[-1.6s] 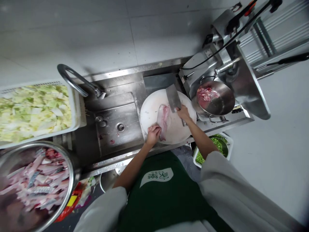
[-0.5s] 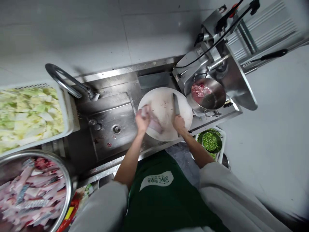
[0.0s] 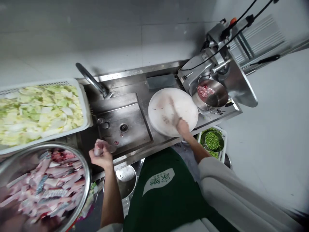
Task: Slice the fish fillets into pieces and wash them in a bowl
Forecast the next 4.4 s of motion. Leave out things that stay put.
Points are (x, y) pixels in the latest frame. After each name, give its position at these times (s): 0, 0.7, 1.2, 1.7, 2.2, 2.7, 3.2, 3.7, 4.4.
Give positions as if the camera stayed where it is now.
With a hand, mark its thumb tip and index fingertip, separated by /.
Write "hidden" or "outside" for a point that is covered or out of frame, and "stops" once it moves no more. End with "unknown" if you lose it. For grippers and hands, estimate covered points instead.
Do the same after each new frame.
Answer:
steel cleaver: (173, 110) (164, 109) (192, 114) (175, 100) (179, 112) (167, 105) (173, 121) (170, 117) (166, 117)
pink fish fillet: (148, 120) (116, 130) (172, 114) (170, 115) (169, 115) (168, 116) (167, 116) (170, 113) (170, 113)
right hand: (176, 125)/(175, 124) (170, 121)/(170, 122) (197, 126)/(196, 125) (185, 111)/(183, 111) (190, 122)/(189, 123) (179, 119)/(177, 119) (181, 129)/(180, 131) (180, 125)/(179, 127) (176, 129)/(175, 129)

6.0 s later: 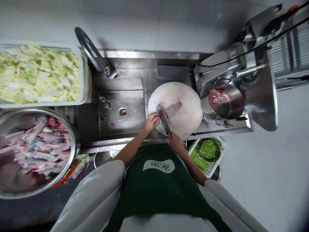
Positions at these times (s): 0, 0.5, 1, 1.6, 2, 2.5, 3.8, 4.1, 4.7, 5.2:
steel cleaver: (163, 120) (189, 102) (201, 124) (164, 120) (176, 114) (154, 107) (183, 119) (183, 119) (172, 106) (178, 87)
pink fish fillet: (171, 110) (172, 110) (175, 109) (147, 92) (158, 114) (152, 118) (165, 123) (165, 123) (162, 123) (161, 124)
left hand: (159, 118)/(160, 118) (165, 112)/(164, 111) (174, 113)/(175, 109) (151, 96)/(145, 89) (155, 119)/(150, 114) (154, 121)/(151, 119) (175, 112)/(173, 111) (173, 115)/(168, 114) (161, 115)/(162, 116) (161, 127)/(160, 121)
right hand: (168, 132)/(167, 133) (186, 120)/(183, 122) (198, 139)/(193, 141) (171, 133)/(170, 135) (181, 130)/(180, 132) (163, 121)/(163, 122) (185, 134)/(183, 136) (185, 135)/(183, 136) (170, 120)/(171, 121) (178, 105)/(176, 106)

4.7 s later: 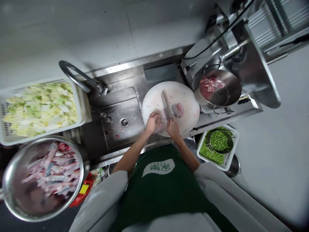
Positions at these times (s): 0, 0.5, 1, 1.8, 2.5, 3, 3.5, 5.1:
steel cleaver: (166, 106) (166, 87) (165, 113) (160, 118) (156, 103) (160, 122) (185, 97) (107, 146)
pink fish fillet: (159, 125) (158, 126) (159, 121) (155, 123) (156, 123) (155, 123) (160, 123) (37, 192)
left hand: (156, 118)/(157, 119) (160, 129)/(158, 124) (157, 118)/(153, 117) (160, 125)/(160, 122) (140, 129)/(142, 128) (158, 125)/(159, 123) (170, 132)/(165, 120) (45, 180)/(42, 177)
right hand: (166, 121)/(168, 121) (170, 105)/(169, 106) (174, 127)/(173, 129) (171, 131)/(170, 132) (164, 125)/(164, 124) (169, 133)/(168, 134) (188, 113)/(190, 117) (119, 155)/(124, 156)

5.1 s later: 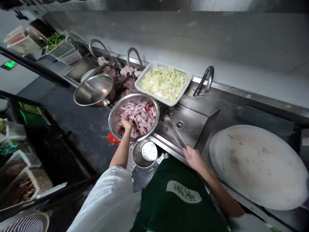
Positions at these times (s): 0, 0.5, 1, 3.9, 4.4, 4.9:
steel cleaver: (176, 133) (205, 140) (240, 148) (213, 126) (213, 125) (242, 163)
left hand: (132, 117)/(131, 114) (127, 113)/(127, 112) (165, 129)/(166, 129) (200, 100)/(198, 100) unknown

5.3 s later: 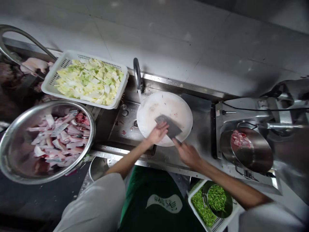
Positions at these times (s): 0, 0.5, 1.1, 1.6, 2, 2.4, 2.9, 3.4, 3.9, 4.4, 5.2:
steel cleaver: (169, 127) (166, 118) (166, 126) (167, 133) (167, 128) (190, 138) (174, 119) (166, 101) (194, 143) (192, 149) (189, 159)
right hand: (180, 149)/(172, 138) (171, 136)/(171, 129) (170, 143)/(170, 134) (171, 148)/(170, 139) (175, 145)/(172, 137) (201, 157)/(195, 149) (187, 139)/(183, 131) (175, 114)/(173, 108) (207, 162)/(200, 154) unknown

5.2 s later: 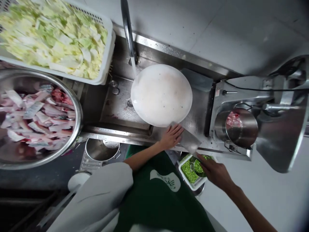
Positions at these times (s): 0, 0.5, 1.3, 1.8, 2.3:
steel cleaver: (186, 139) (159, 96) (166, 103) (154, 85) (153, 85)
left hand: (180, 136)/(184, 128) (154, 93)/(156, 85) (157, 102)/(158, 94) (150, 83)/(151, 77) (149, 81)/(150, 75)
right hand: (202, 162)/(194, 152) (169, 118)/(167, 108) (178, 124)/(173, 116) (162, 105)/(160, 96) (158, 106)/(158, 96)

